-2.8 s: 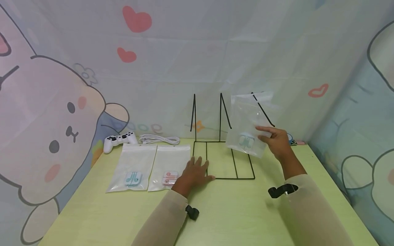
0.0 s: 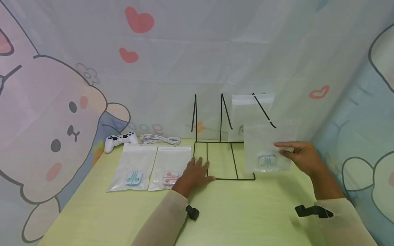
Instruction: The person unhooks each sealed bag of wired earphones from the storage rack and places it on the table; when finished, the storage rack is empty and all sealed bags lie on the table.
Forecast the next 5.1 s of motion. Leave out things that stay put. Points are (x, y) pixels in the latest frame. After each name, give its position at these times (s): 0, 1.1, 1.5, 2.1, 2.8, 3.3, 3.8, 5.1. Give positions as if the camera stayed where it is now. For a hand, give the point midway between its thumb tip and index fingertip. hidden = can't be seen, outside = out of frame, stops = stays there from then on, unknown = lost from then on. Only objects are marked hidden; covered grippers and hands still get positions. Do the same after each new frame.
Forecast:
sealed bag with light blue earphones: (270, 146) (273, 150) (274, 151) (276, 153) (276, 153) (274, 158) (276, 158) (281, 165)
right hand: (270, 147) (274, 151) (274, 152) (276, 155) (276, 154) (275, 158) (274, 157) (277, 161)

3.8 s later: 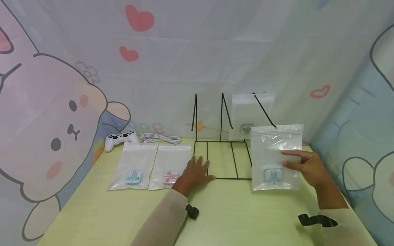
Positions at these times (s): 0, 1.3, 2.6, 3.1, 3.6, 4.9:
sealed bag with light blue earphones: (276, 158) (281, 164) (276, 168) (275, 168) (275, 168) (270, 168)

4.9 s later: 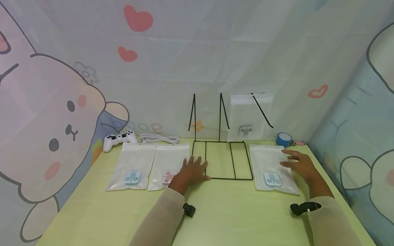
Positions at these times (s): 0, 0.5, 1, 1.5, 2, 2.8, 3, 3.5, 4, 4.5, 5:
sealed bag with black earphones: (250, 118) (250, 118) (250, 118) (250, 118) (249, 119) (249, 121) (250, 122) (252, 125) (254, 129) (257, 132) (262, 136)
right hand: (274, 154) (267, 145) (261, 137) (256, 130) (253, 128) (249, 129) (250, 129) (252, 130) (253, 133) (257, 138) (262, 139)

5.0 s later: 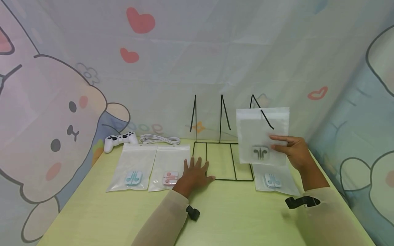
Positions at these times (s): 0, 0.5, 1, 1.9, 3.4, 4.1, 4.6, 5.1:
sealed bag with black earphones: (263, 137) (267, 140) (270, 143) (274, 148) (275, 154) (290, 156) (302, 162) (312, 167)
right hand: (263, 140) (269, 144) (272, 147) (277, 154) (278, 159) (292, 156) (302, 160) (306, 164)

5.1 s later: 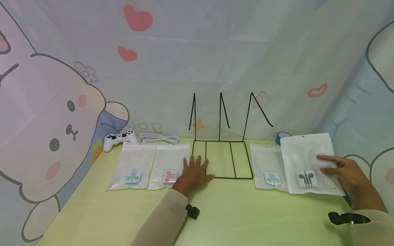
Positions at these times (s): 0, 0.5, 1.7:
sealed bag with black earphones: (311, 165) (312, 169) (309, 172)

